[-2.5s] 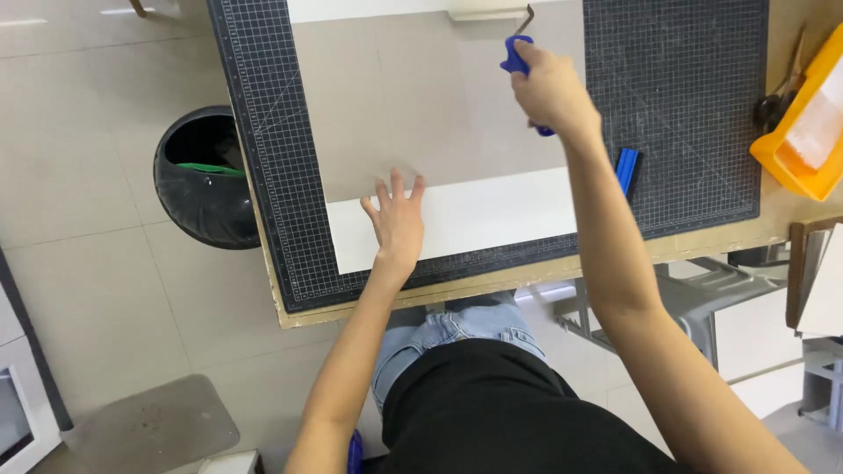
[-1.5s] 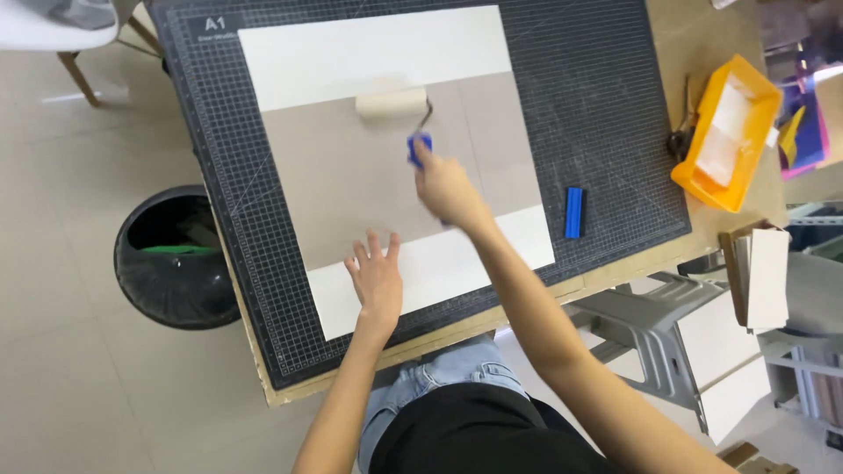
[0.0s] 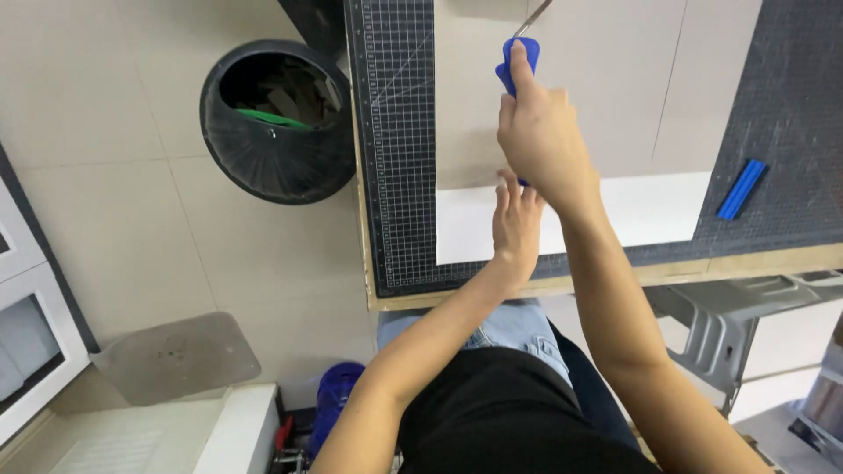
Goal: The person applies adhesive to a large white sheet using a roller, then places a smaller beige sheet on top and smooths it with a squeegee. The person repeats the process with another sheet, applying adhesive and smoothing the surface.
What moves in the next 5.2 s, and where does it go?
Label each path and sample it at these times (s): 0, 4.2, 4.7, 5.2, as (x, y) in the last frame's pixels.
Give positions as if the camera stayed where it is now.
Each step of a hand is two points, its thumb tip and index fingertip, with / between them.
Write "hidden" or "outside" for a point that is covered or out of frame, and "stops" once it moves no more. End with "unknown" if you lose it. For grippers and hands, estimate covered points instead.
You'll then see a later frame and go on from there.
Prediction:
paint roller with blue handle: (519, 55) (585, 145) (605, 150) (835, 165)
right hand: (514, 97)/(516, 46) (608, 154)/(583, 138) (633, 163)/(600, 152) outside

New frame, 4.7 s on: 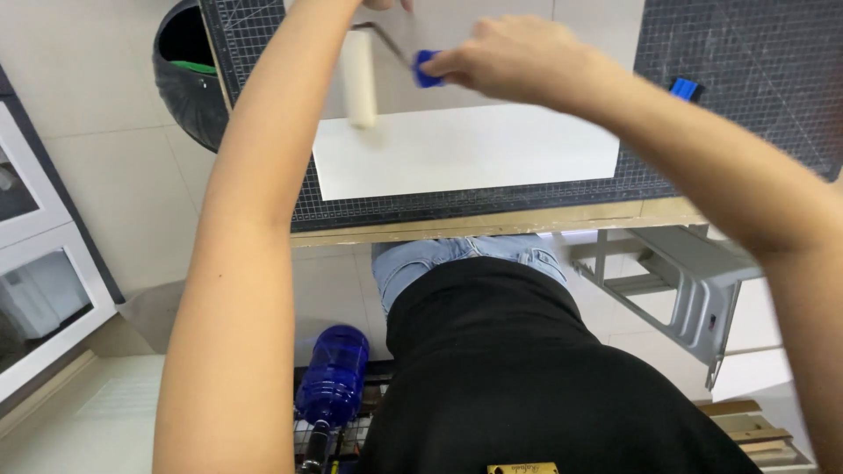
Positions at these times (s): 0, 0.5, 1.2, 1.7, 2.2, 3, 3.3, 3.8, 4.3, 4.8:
paint roller with blue handle: (424, 67) (703, 76) outside (637, 51) (561, 128) (474, 146) outside (357, 24) outside (458, 173)
right hand: (454, 80)/(426, 71) (755, 94)/(726, 67) outside (637, 89)/(638, 49) (560, 155)/(558, 122) (467, 172)/(471, 134) outside (336, 56)/(337, 12) outside (462, 199)/(466, 165)

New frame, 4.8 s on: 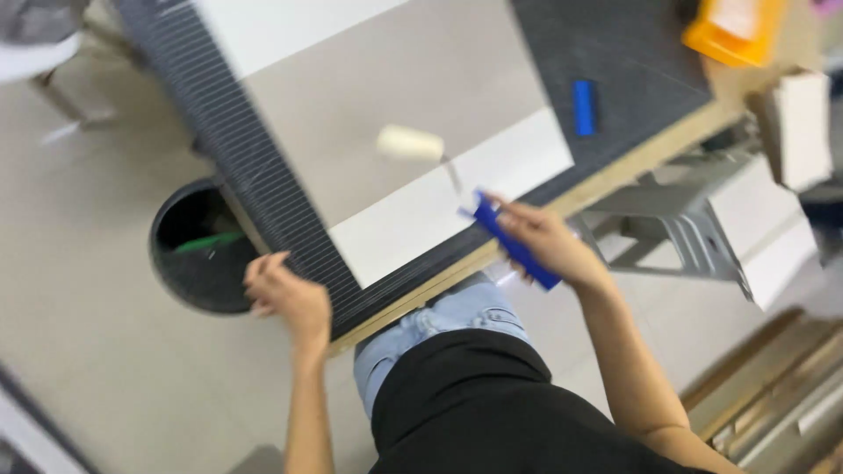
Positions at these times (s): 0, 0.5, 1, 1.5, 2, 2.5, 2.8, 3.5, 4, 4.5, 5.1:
paint roller with blue handle: (479, 207) (755, 48) (763, 30) stops
narrow beige cardboard panel: (490, 55) (490, 55) (490, 55) (485, 51) (525, 38) (537, 31) (532, 96) (498, 42) (496, 44) (495, 45) (497, 58)
left hand: (284, 286)/(284, 255) (358, 225)/(364, 174) (462, 150)/(472, 118) (460, 155)/(468, 121) (509, 103)/(531, 80) (529, 144)/(477, 52) (451, 154)/(517, 69) (452, 88)/(449, 15) (458, 87)/(454, 21) (457, 85)/(453, 19) (455, 84)/(455, 14)
right hand: (498, 219)/(485, 197) (733, 62)/(780, 42) (528, 48)/(526, 35) (523, 50)/(517, 50) (552, 58)/(539, 57) (664, 22)/outside (587, 143)/(569, 74) (499, 120)/(529, 71) (498, 120)/(521, 76) (505, 113)/(521, 78) (509, 108)/(520, 80)

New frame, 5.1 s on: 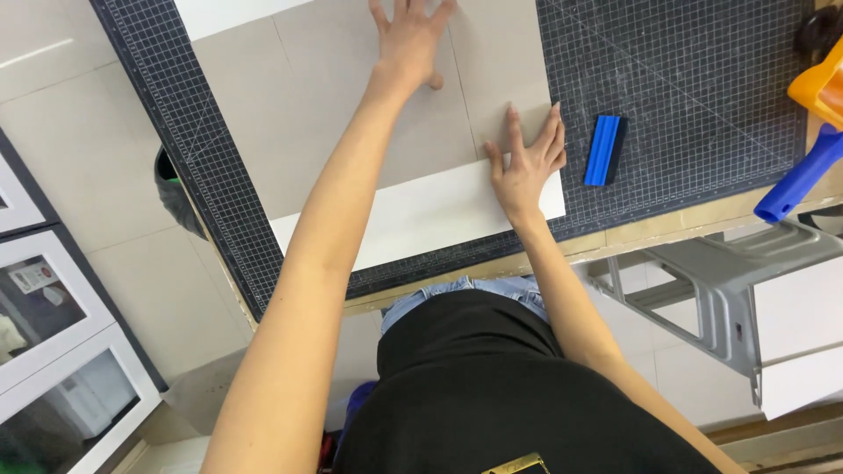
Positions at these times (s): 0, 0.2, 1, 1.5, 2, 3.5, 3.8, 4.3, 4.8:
narrow beige cardboard panel: (499, 66) (500, 67) (500, 41) stops
wide beige cardboard panel: (379, 90) (379, 90) (379, 90) (359, 82) (311, 76) (387, 66) (391, 60) (388, 65) (390, 74)
left hand: (436, 90)/(451, 1) (436, 89)/(452, 1) (428, 65)/outside outside outside outside outside outside (375, 15)/outside
right hand: (487, 138)/(510, 106) (486, 139)/(510, 107) (494, 150)/(503, 115) (422, 187)/(406, 180) (407, 203)/(440, 175) (438, 152)/(407, 175) (437, 149)/(405, 172) (434, 149)/(404, 170) (435, 150)/(408, 180)

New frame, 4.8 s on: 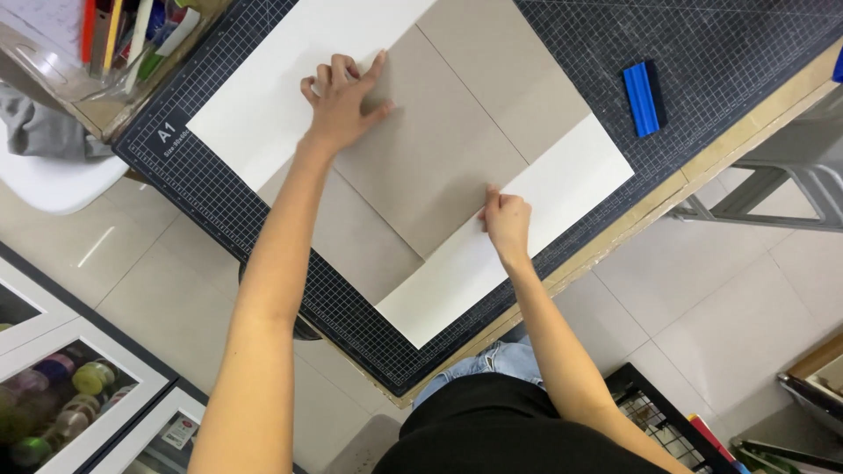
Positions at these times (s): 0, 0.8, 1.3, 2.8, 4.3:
narrow beige cardboard panel: (349, 234) (349, 234) (349, 234) (360, 333) (330, 222)
left hand: (394, 103)/(384, 56) (489, 49)/(457, 2) (416, 125)/(357, 118) (334, 392)/(405, 336) (389, 232)/(322, 252)
right hand: (493, 185)/(480, 222) (493, 100)/(519, 64) (491, 100)/(523, 65) (417, 454)/outside (324, 179)/(303, 161)

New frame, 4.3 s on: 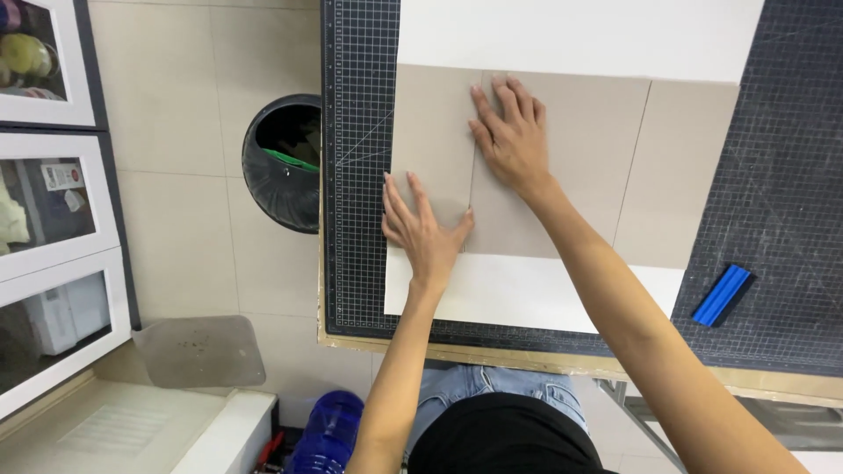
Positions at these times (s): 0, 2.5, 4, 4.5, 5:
left hand: (471, 210)/(409, 173) (474, 255)/(418, 186) (500, 94)/(431, 71) (493, 96)/(450, 72) (491, 99)/(447, 77)

